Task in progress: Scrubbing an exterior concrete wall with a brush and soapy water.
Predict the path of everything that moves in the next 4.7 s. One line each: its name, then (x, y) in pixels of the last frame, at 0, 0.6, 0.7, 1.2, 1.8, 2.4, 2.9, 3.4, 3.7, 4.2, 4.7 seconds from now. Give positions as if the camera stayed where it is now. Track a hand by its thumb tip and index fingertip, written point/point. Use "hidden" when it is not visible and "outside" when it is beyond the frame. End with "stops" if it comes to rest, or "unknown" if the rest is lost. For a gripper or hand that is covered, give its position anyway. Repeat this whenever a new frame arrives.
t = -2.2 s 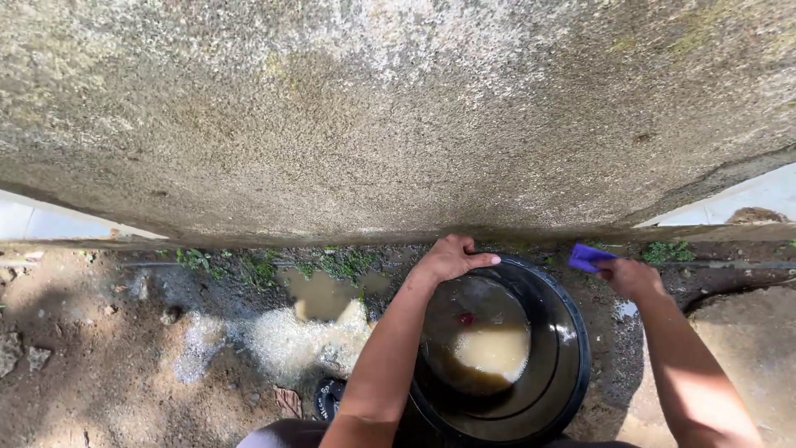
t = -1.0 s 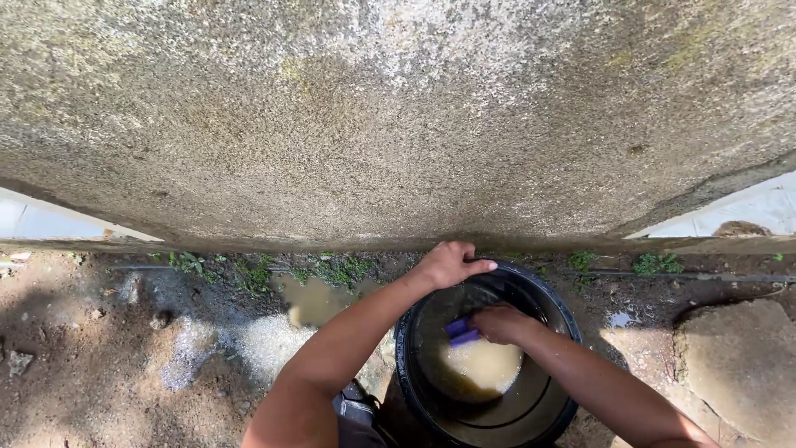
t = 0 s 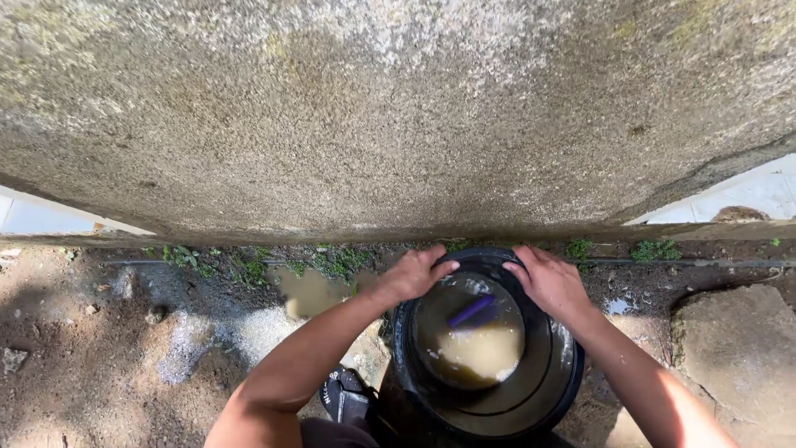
black plastic basin: (486, 347) (492, 352) (505, 359) (565, 362) (566, 317) (595, 324) stops
purple scrub brush: (474, 312) (497, 335) (499, 338) (606, 349) (611, 305) (584, 327) (715, 246) (649, 243) (683, 235) (626, 239) (700, 244)
left hand: (458, 269)/(442, 258) (460, 281)/(460, 255) (477, 282)/(486, 260) (619, 300)/(646, 299) (640, 284)/(636, 252) (652, 271)/(645, 251) (668, 241)/(667, 234) (662, 247)/(655, 241) (662, 248)/(656, 239) (660, 251)/(652, 240) (652, 250)/(655, 240)
right hand: (508, 269)/(516, 253) (471, 331)/(463, 312) (478, 337)/(474, 311) (596, 327)/(611, 302) (600, 311)/(613, 283) (580, 323)/(576, 299) (745, 251)/(743, 240) (635, 258)/(639, 251) (634, 241)/(650, 236) (632, 245)/(625, 241) (671, 255)/(669, 244)

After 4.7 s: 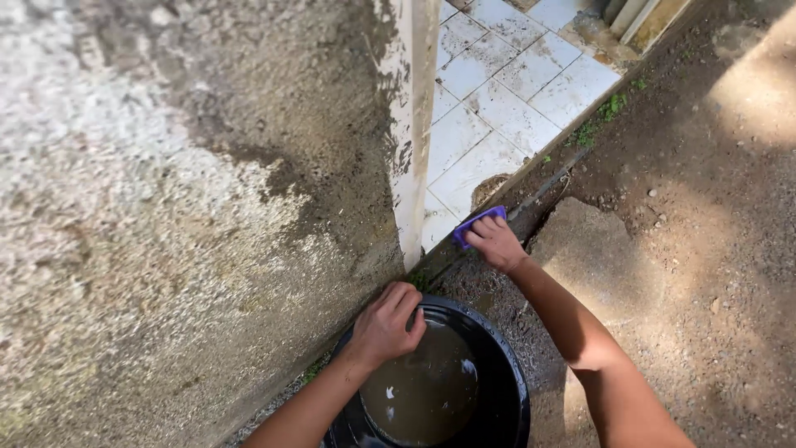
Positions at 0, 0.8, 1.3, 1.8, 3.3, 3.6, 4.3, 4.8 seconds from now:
purple scrub brush: (479, 225) (419, 382) (460, 301) (438, 251) (488, 210) (445, 242) (465, 256) (443, 234)
left hand: (420, 306)/(417, 296) (424, 306)/(422, 285) (397, 318)/(396, 291) (397, 316)/(396, 289) (429, 288)/(424, 268) (445, 278)/(430, 290) (438, 281)/(420, 291) (439, 277)/(421, 288)
right hand: (468, 244)/(460, 237) (413, 375)/(406, 369) (460, 322)/(458, 313) (435, 272)/(431, 258) (477, 227)/(477, 220) (435, 201)/(434, 215) (461, 254)/(461, 242) (435, 184)/(427, 179)

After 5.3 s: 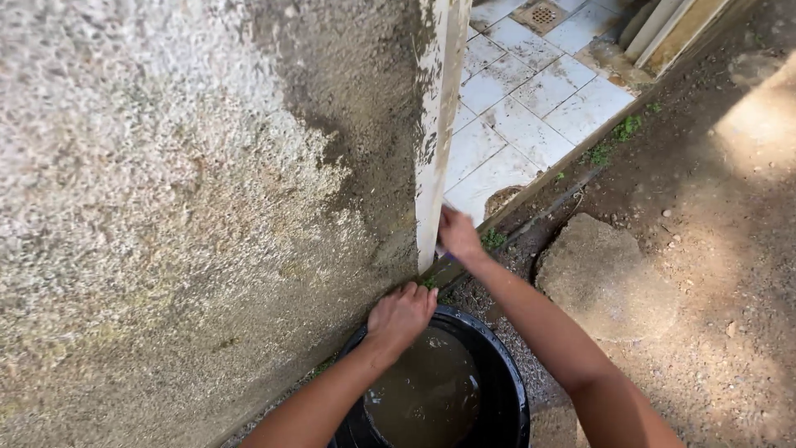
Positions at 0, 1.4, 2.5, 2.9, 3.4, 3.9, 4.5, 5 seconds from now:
black plastic basin: (430, 391) (430, 391) (430, 391) (430, 391) (430, 391) (430, 391) (430, 391) (425, 436)
purple scrub brush: (443, 236) (454, 270) (381, 411) (439, 295) (411, 305) (427, 288) (492, 266) (487, 332)
left hand: (434, 293)/(418, 307) (431, 301)/(413, 312) (400, 350)/(391, 335) (377, 368)/(359, 353) (380, 365)/(357, 348) (386, 359)/(365, 341) (381, 354)/(362, 346) (357, 369)/(340, 365)
right hand: (442, 210)/(440, 200) (469, 272)/(456, 274) (406, 419)/(399, 414) (439, 312)/(422, 313) (426, 302)/(416, 299) (443, 301)/(418, 300) (481, 283)/(476, 274) (480, 357)/(488, 341)

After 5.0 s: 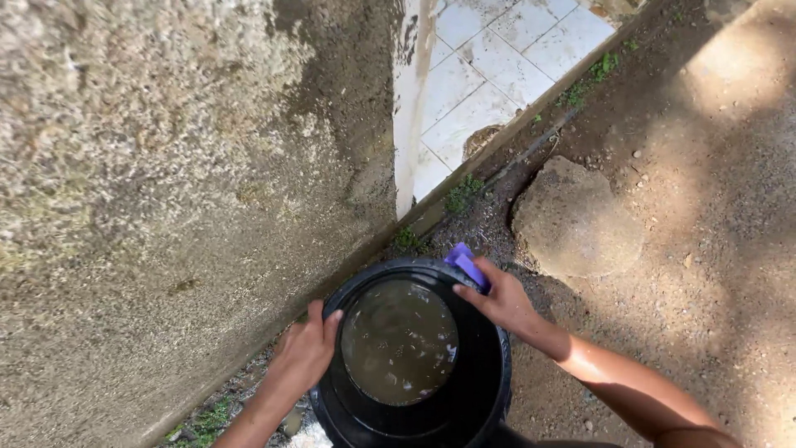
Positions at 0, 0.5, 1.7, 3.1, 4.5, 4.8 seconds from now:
black plastic basin: (410, 358) (527, 311) (559, 296) stops
purple scrub brush: (466, 266) (576, 218) (444, 196) (380, 255) (425, 256) (476, 242)
left hand: (338, 314)/(320, 312) (448, 269)/(434, 268) (430, 256)/(430, 235) (384, 271)/(384, 259) (425, 274)/(421, 259) (475, 266)/(477, 249)
right hand: (461, 290)/(467, 275) (561, 241)/(565, 224) (452, 195)/(446, 194) (483, 198)/(481, 203) (502, 260)/(502, 255) (521, 250)/(517, 222)

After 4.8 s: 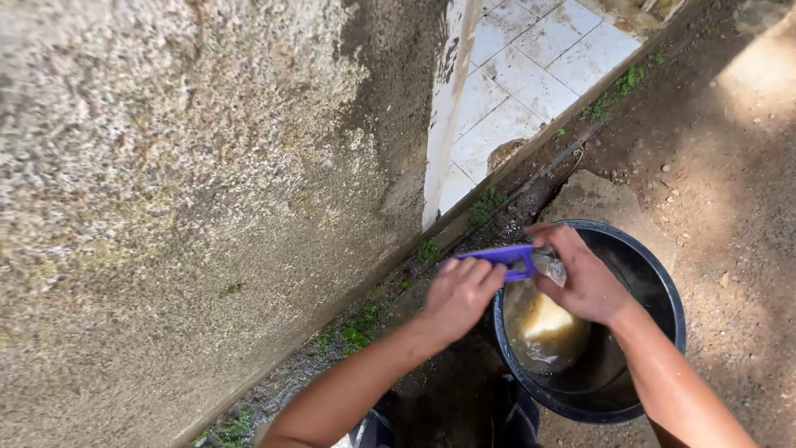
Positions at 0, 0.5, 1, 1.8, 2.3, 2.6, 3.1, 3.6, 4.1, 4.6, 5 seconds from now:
purple scrub brush: (496, 261) (537, 289) (553, 271) (482, 185) (480, 187) (495, 166) (517, 238) (542, 280) (533, 151) (505, 173) (480, 203)
left hand: (495, 285)/(498, 268) (539, 317)/(557, 306) (542, 279)/(539, 267) (476, 206)/(477, 194) (471, 211)/(474, 193) (490, 190)/(491, 176) (522, 259)/(514, 257) (559, 300)/(559, 296) (534, 173)/(529, 162) (503, 192)/(501, 191) (475, 219)/(481, 201)
right hand: (541, 271)/(538, 243) (550, 318)/(529, 289) (572, 299)/(558, 257) (526, 204)/(530, 203) (530, 198)/(532, 200) (524, 204)/(526, 206) (522, 206)/(521, 213) (530, 208)/(522, 210) (552, 185)/(545, 186) (549, 185)/(546, 189) (552, 190)/(548, 194)

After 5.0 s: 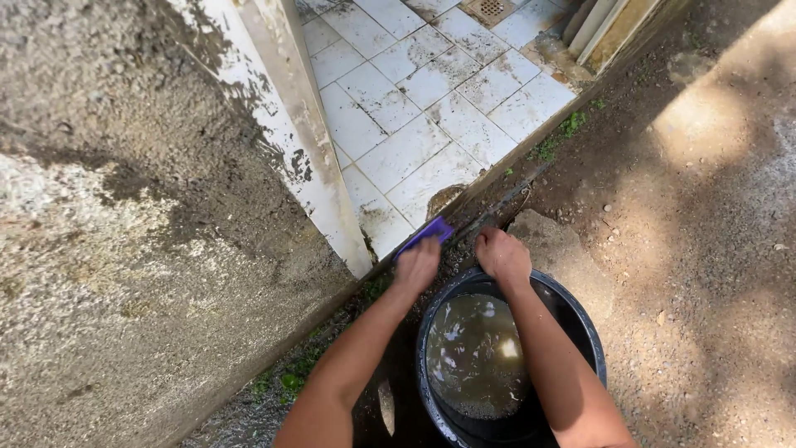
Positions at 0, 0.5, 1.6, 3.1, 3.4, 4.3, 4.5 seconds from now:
purple scrub brush: (424, 239) (414, 246) hidden (364, 294) (332, 318) (430, 312) (507, 329)
left hand: (419, 255)/(425, 237) (420, 261)/(418, 252) (478, 353)/(477, 353) (375, 303)/(370, 291) (354, 322)/(347, 310) (439, 330)/(434, 320) (505, 359)/(499, 338)
right hand: (482, 235)/(481, 238) (475, 236)/(475, 237) (470, 246)/(464, 245) (470, 238)/(464, 241) (472, 235)/(467, 238) (466, 295)/(460, 267) (508, 329)/(494, 307)

